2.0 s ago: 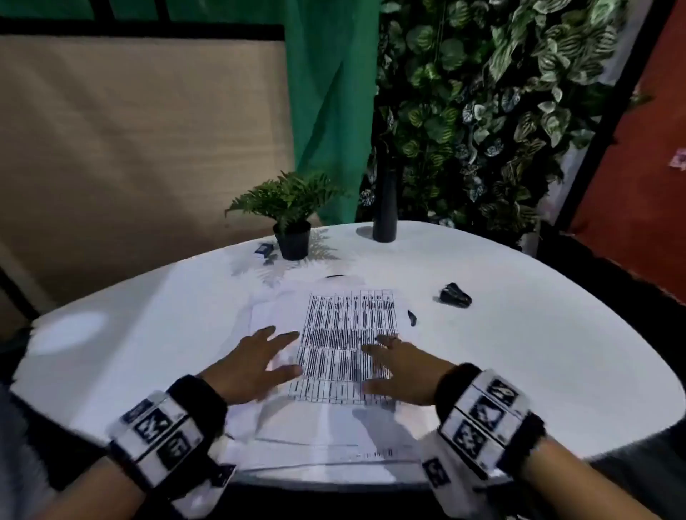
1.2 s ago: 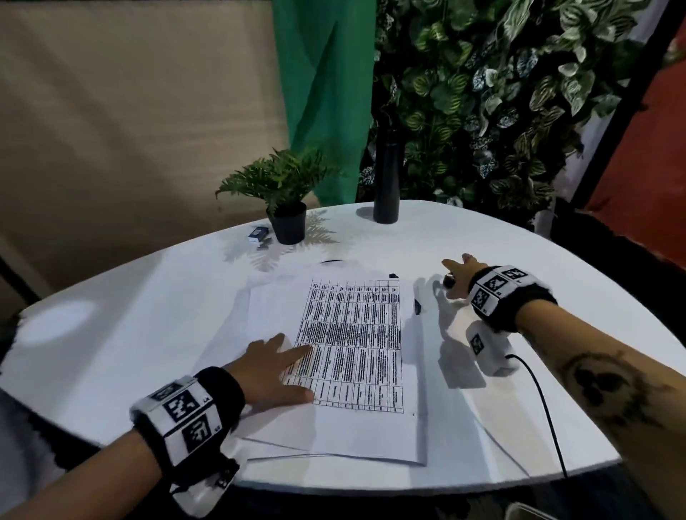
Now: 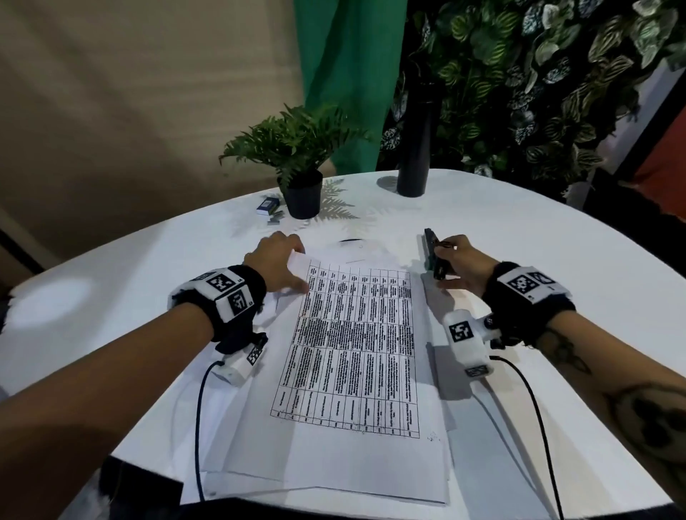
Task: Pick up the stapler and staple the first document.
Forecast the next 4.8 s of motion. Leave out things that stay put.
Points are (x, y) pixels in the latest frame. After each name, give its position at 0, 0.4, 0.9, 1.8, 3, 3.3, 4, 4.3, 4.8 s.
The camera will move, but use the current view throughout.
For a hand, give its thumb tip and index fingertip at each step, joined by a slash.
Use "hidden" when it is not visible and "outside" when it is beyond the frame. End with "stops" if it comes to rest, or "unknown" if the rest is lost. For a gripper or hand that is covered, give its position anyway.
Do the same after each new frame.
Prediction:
small black stapler-like tool: (442, 261) (481, 264) (522, 210) (585, 92) (532, 262) (362, 254) (318, 257) stops
printed document with dense table: (347, 356) (344, 328) (303, 292) (337, 75) (326, 297) (280, 313) (250, 327) (251, 330) (268, 330)
left hand: (307, 289)/(299, 255) (299, 207)/(286, 206) (266, 144)/(249, 144) (264, 91)/(258, 43) (308, 241)/(311, 227) (314, 243)/(309, 228) (321, 239)/(314, 231) (314, 244)/(315, 230) (316, 252)/(316, 236)
right hand: (434, 248)/(439, 244) (480, 246)/(470, 251) (541, 180)/(494, 186) (495, 115)/(516, 68) (517, 205)/(541, 211) (339, 268)/(351, 197) (329, 266)/(305, 224) (330, 266)/(308, 236) (332, 273)/(324, 253)

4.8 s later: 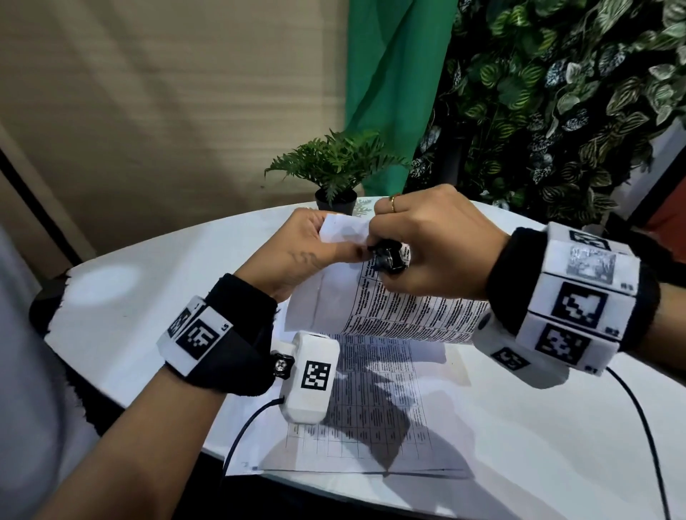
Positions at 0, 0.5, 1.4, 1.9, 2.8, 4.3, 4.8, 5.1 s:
small black stapler-like tool: (388, 256) (422, 261) (440, 272) (408, 269) (449, 270) (410, 257) (403, 267) (404, 272)
printed document with dense table: (377, 296) (385, 286) (390, 284) (392, 288) (389, 281) (377, 287) (374, 293) (376, 297)
left hand: (372, 255)/(375, 240) (364, 249)/(361, 233) (362, 248)/(351, 237) (376, 261)/(393, 237) (374, 249)/(375, 235) (400, 255)/(398, 253) (384, 269)/(391, 262) (380, 274)/(391, 268)
right hand: (390, 272)/(382, 256) (406, 280)/(409, 263) (409, 287)/(417, 256) (406, 253)/(394, 266) (423, 279)/(436, 256) (404, 275)/(394, 239) (403, 285)/(391, 252) (400, 287)/(395, 258)

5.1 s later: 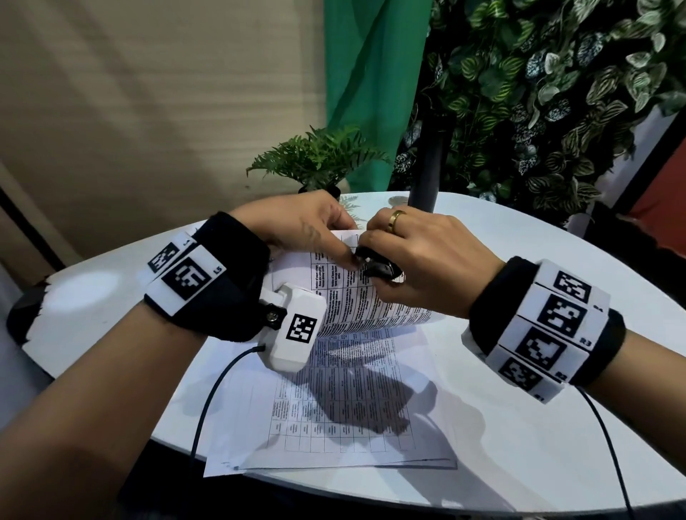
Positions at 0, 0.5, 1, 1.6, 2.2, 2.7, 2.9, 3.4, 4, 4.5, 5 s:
small black stapler-like tool: (378, 266) (376, 268) (379, 273) (379, 263) (382, 259) (432, 233) (408, 240) (402, 236) (386, 232) (403, 225) (412, 237)
printed document with dense table: (352, 292) (362, 302) (357, 301) (359, 298) (352, 298) (360, 287) (354, 286) (349, 289) (354, 292) (362, 296) (362, 293)
left hand: (355, 269)/(365, 263) (358, 273)/(368, 266) (354, 269)/(363, 262) (361, 266)/(373, 259) (360, 266)/(360, 263) (371, 258)/(371, 258) (367, 256)/(370, 257) (369, 258)/(367, 258) (380, 254)/(372, 255) (381, 251)/(366, 249) (395, 261)/(373, 261)
right hand: (375, 281)/(369, 252) (382, 284)/(379, 261) (365, 296)/(363, 243) (387, 288)/(386, 257) (362, 278)/(377, 245) (424, 206)/(420, 230) (377, 252)/(405, 225) (370, 249)/(401, 213) (354, 246)/(388, 209) (378, 255)/(392, 246) (373, 257)/(409, 223)

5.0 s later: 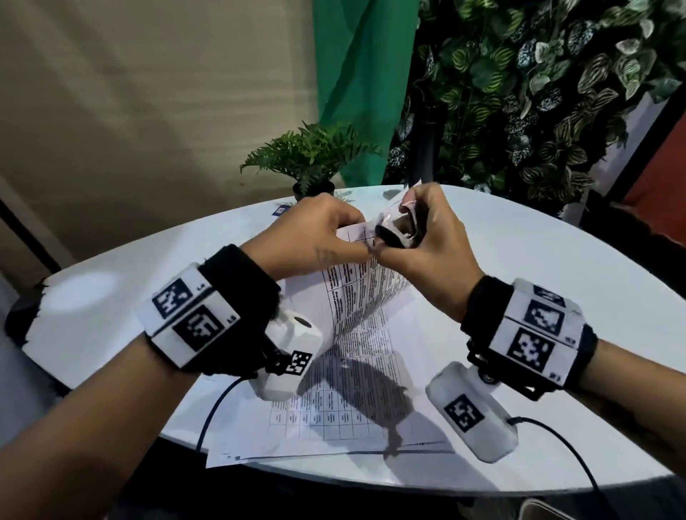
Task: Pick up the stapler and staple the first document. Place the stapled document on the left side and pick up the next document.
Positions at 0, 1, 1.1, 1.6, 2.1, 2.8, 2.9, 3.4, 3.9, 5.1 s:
small black stapler-like tool: (403, 226) (463, 255) (469, 239) (483, 171) (463, 161) (412, 337) (425, 337) (425, 344) (426, 340) (429, 339)
printed document with dense table: (356, 283) (368, 269) (371, 263) (351, 192) hidden (288, 303) (299, 302) (178, 305) (221, 318) (221, 318)
printed document with wide top margin: (341, 371) (341, 371) (341, 371) (341, 371) (341, 371) (341, 371) (341, 371) (341, 371) (341, 371) (386, 339)
left hand: (387, 251)/(366, 252) (366, 241)/(357, 246) (361, 236)/(356, 241) (289, 196)/(265, 125) (222, 191)/(214, 174) (271, 314)/(271, 315) (284, 310)/(284, 312) (148, 286)/(122, 287) (261, 267)/(245, 252) (336, 309)/(321, 305)
right hand: (366, 247)/(399, 212) (440, 276)/(461, 248) (431, 257)/(465, 231) (437, 178)/(481, 169) (421, 145)/(438, 142) (377, 343)/(408, 347) (392, 343)/(424, 345) (399, 361)/(419, 349) (396, 355)/(413, 346) (397, 345)/(412, 336)

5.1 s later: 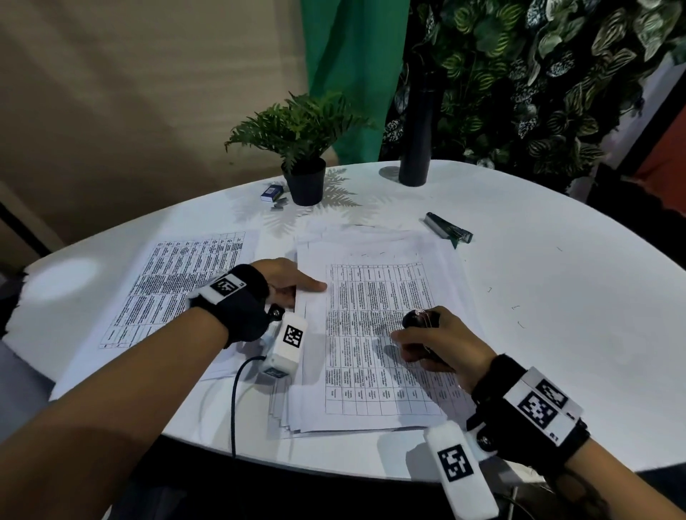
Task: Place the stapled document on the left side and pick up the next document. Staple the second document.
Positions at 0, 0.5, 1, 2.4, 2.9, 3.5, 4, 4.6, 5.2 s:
small black stapler-like tool: (421, 325) (478, 218) (523, 153) (518, 284) (553, 247) (405, 250) (396, 248) (392, 247) (402, 238)
printed document with wide top margin: (375, 327) (369, 245) (373, 179) (400, 259) (392, 265) (353, 275) (351, 281) (345, 282) (347, 276)
left hand: (326, 295)/(312, 290) (315, 214)/(314, 202) (305, 162)/(314, 154) (392, 248)/(390, 225) (384, 243)/(386, 240) (380, 247)/(380, 242) (378, 244)/(372, 246) (374, 248)/(376, 247) (370, 238)/(375, 240)
right hand: (388, 332)/(405, 322) (438, 226)/(460, 210) (486, 191)/(480, 141) (480, 269)/(494, 262) (509, 229)/(573, 229) (390, 271)/(383, 229) (389, 266)/(380, 232) (387, 259)/(384, 240) (380, 263)/(379, 225)

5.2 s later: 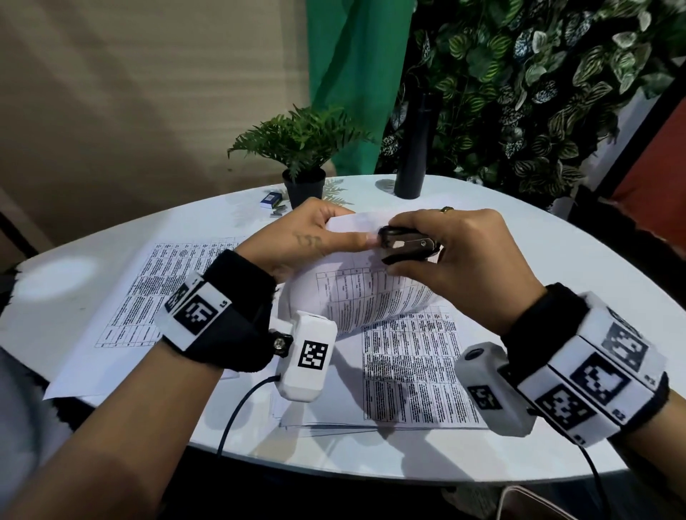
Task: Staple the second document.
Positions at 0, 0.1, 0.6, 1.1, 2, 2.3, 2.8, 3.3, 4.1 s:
small black stapler-like tool: (407, 244) (409, 244) (416, 240) (417, 240) (439, 279) (454, 278) (461, 261) (481, 234) (408, 242)
printed document with wide top margin: (367, 273) (367, 273) (374, 271) (374, 273) (380, 259) (374, 258) (373, 256) (375, 253) (373, 272)
left hand: (375, 244)/(381, 245) (375, 241)/(386, 240) (380, 240)/(388, 238) (395, 232)/(390, 238) (383, 223)/(368, 221) (357, 228)/(367, 230) (368, 236)/(351, 229) (390, 231)/(377, 232) (405, 243)/(401, 243)
right hand: (386, 266)/(385, 232) (387, 262)/(388, 231) (390, 258)/(389, 228) (394, 259)/(393, 231) (412, 288)/(426, 276) (421, 301)/(431, 269) (469, 286)/(443, 248) (447, 254)/(468, 214) (399, 253)/(385, 220)

